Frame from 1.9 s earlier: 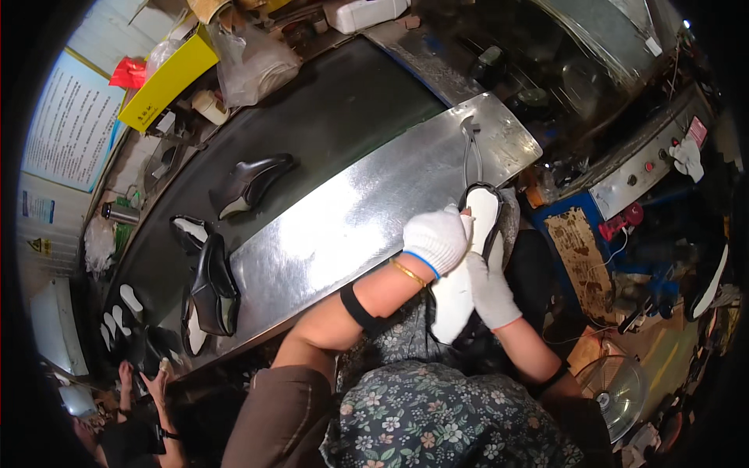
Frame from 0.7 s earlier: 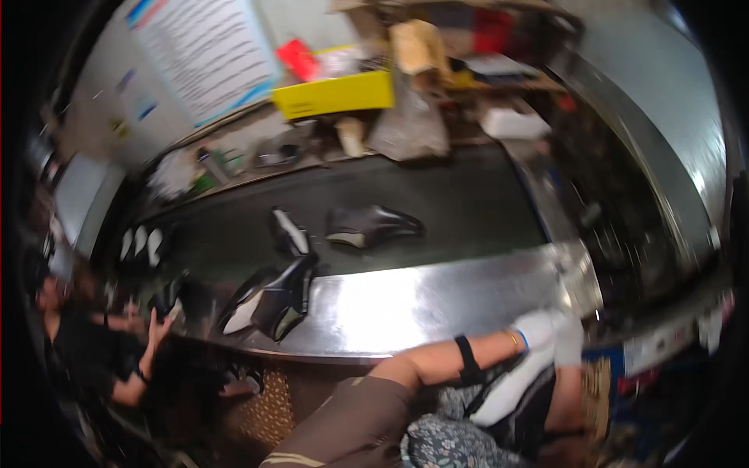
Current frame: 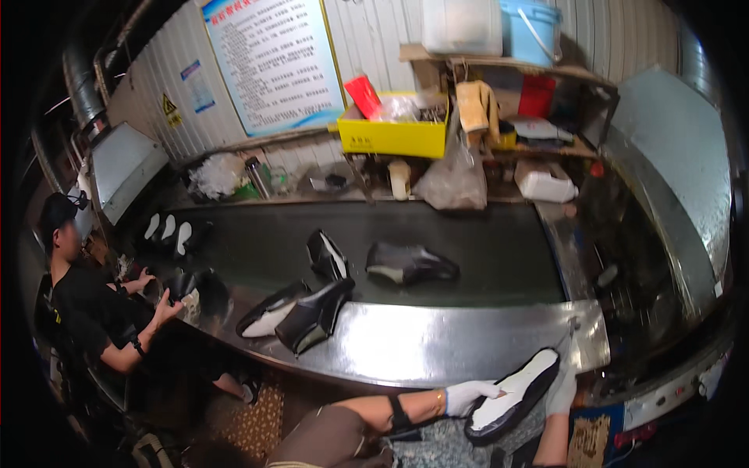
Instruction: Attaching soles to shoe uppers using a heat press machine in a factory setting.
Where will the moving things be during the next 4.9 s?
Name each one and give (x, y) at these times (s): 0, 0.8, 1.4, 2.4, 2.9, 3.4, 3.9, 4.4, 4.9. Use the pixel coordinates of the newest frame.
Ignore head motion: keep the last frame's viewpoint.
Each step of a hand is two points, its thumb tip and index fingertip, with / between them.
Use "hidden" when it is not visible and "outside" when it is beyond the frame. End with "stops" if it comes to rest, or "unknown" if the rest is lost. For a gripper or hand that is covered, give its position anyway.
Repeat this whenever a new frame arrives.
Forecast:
black leather shoe with white bottom: (513, 395) (444, 325) stops
left hand: (502, 394)/(513, 392) (426, 361)/(416, 327) stops
right hand: (576, 362)/(563, 357) (524, 382)/(524, 382) stops

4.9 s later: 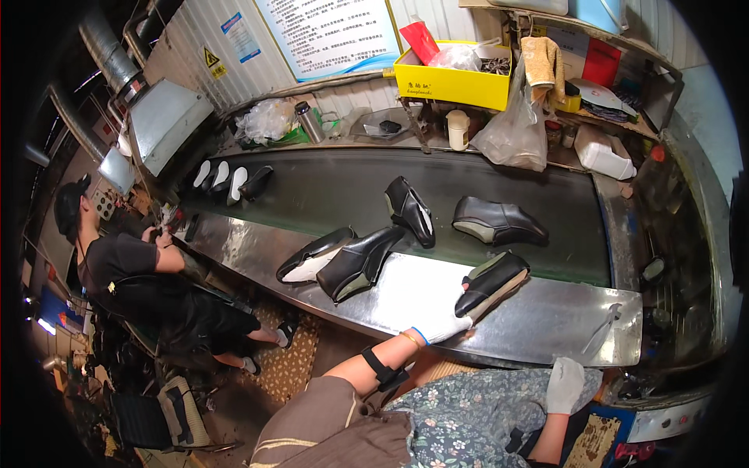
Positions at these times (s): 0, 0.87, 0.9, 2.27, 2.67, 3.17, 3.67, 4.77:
black leather shoe with white bottom: (491, 287) (505, 317) (505, 317) (475, 286) (479, 299) hidden hidden hidden
left hand: (470, 321)/(465, 284) (533, 390)/(551, 378) (533, 396)/(550, 383) (461, 319)/(460, 276) (475, 325)/(476, 302) (534, 446)/(560, 441) (520, 400)/(542, 390) (539, 308)/(555, 283)

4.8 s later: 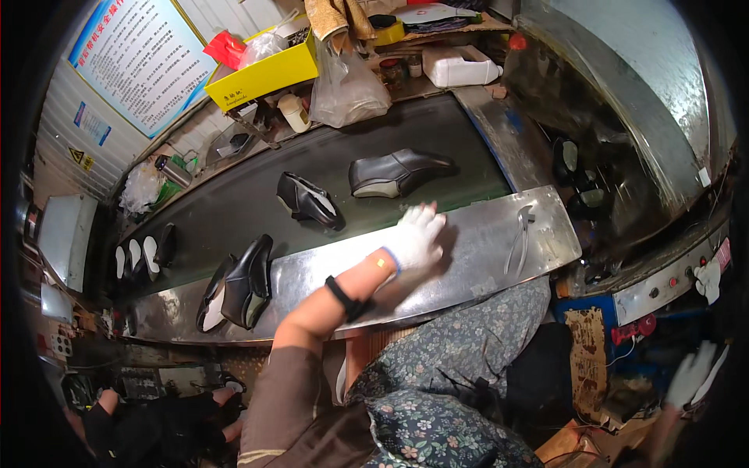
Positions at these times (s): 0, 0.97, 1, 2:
black leather shoe with olive heel edge: (398, 173) (528, 307) (526, 314) (499, 351)
left hand: (436, 248)/(440, 217) (472, 343)/(494, 338) (473, 355)/(497, 351) (514, 312)/(521, 289)
right hand: (695, 357)/(706, 343) (573, 266)/(566, 254) (577, 260)/(571, 248) (541, 336)/(523, 328)

